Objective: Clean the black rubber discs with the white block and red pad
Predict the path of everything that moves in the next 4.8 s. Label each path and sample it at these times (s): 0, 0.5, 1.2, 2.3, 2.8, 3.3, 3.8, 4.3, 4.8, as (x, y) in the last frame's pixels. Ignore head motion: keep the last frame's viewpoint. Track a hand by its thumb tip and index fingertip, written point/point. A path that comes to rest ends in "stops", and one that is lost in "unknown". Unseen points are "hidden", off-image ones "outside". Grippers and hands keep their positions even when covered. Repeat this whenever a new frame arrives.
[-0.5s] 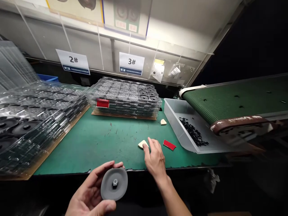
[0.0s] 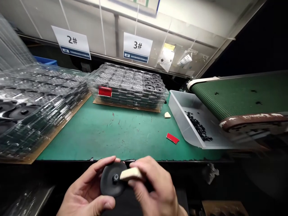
black rubber disc: hidden (127, 180) (129, 194) (125, 215) (122, 210) (126, 188) (130, 179) (126, 177) (125, 181)
white wedge-shaped block: (132, 175) (141, 196) (144, 182) (129, 198) (121, 203) (135, 179) (133, 187) (142, 178) (142, 179)
right hand: (135, 172)/(132, 163) (144, 189)/(139, 191) (146, 191)/(141, 193) (135, 201)/(131, 194) (125, 208)/(125, 196) (140, 179)/(134, 183) (134, 191)/(134, 198) (141, 184)/(140, 196) (144, 183)/(145, 194)

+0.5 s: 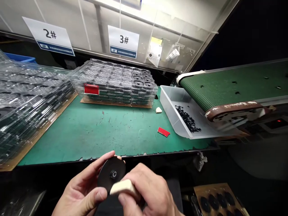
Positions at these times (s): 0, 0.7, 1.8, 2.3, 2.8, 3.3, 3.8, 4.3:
black rubber disc: (112, 175) (113, 188) (109, 209) (108, 204) (111, 183) (116, 174) (111, 173) (112, 176)
white wedge-shaped block: (124, 188) (129, 174) (113, 191) (106, 196) (121, 173) (119, 180) (128, 171) (128, 172)
left hand: (108, 180)/(110, 155) (105, 172)/(117, 164) (112, 174)/(118, 190) (114, 170)/(122, 188) (106, 169)/(117, 164) (115, 186)/(114, 159) (108, 178)/(108, 156) (105, 171)/(114, 158)
right hand: (129, 181)/(123, 184) (131, 184)/(126, 185) (120, 193)/(115, 187) (109, 201)/(109, 190) (126, 173)/(120, 177) (120, 184)/(119, 191) (126, 177)/(125, 189) (130, 176)/(130, 186)

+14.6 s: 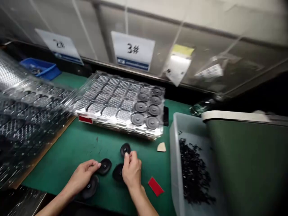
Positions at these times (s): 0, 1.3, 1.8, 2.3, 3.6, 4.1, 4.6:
white wedge-shaped block: hidden (124, 195) (124, 195) (121, 191) outside outside outside
black rubber disc: (119, 173) outside outside hidden outside outside outside
black rubber disc: (126, 150) (119, 151) stops
left hand: (104, 162)/(99, 170) outside outside unknown
right hand: (126, 153)/(127, 160) outside outside (102, 206)/(105, 202) outside outside outside

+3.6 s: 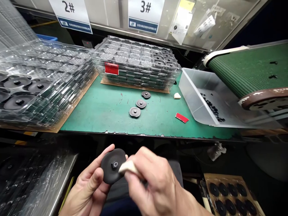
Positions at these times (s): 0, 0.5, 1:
white wedge-shaped block: (128, 167) (132, 156) (130, 165)
left hand: (107, 160)/(111, 147) (110, 154)/(120, 149) (104, 154)/(111, 147)
right hand: (133, 169)/(129, 177) (133, 164)/(129, 169) (130, 168)/(125, 169)

